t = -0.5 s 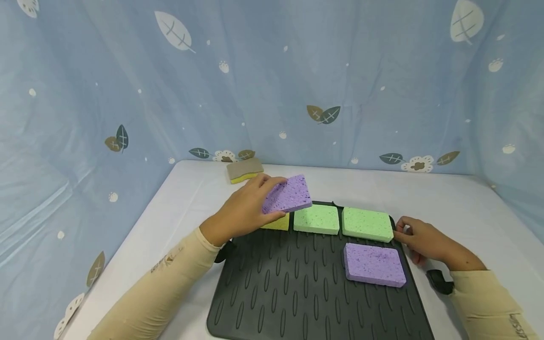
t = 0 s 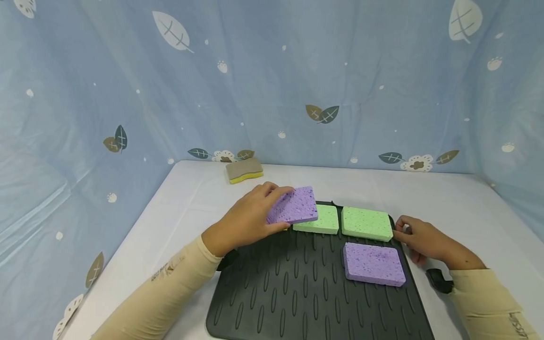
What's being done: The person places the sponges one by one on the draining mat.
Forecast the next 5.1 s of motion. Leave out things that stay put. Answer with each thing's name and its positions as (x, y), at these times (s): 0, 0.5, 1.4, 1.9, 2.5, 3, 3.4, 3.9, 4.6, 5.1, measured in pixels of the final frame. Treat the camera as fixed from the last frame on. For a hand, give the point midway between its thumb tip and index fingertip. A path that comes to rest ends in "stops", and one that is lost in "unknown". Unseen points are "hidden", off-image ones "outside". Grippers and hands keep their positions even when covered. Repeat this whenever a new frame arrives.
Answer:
purple speckled sponge: (292, 206) (302, 222) (313, 250) (316, 256) stops
left hand: (289, 210) (299, 227) (313, 253) (317, 259) (317, 259) (316, 254) (308, 228) (293, 195) (271, 173) (258, 170)

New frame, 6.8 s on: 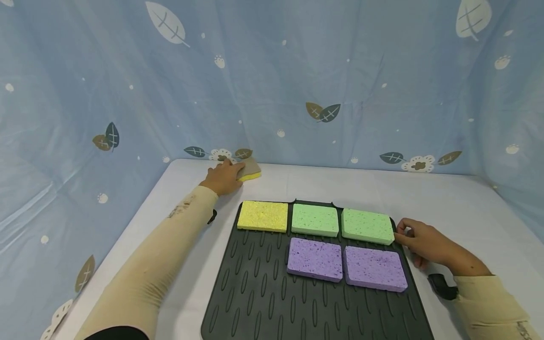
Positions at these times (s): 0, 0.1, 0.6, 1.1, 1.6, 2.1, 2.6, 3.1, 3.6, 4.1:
yellow sponge with gray scouring pad: (243, 170) (243, 170) (242, 173) (242, 175) (244, 183) (250, 203) (254, 223) (257, 239) (259, 247) (259, 251)
left hand: (240, 172) (240, 173) (239, 177) (238, 179) (240, 189) (245, 208) (249, 230) (250, 248) (252, 257) (253, 258)

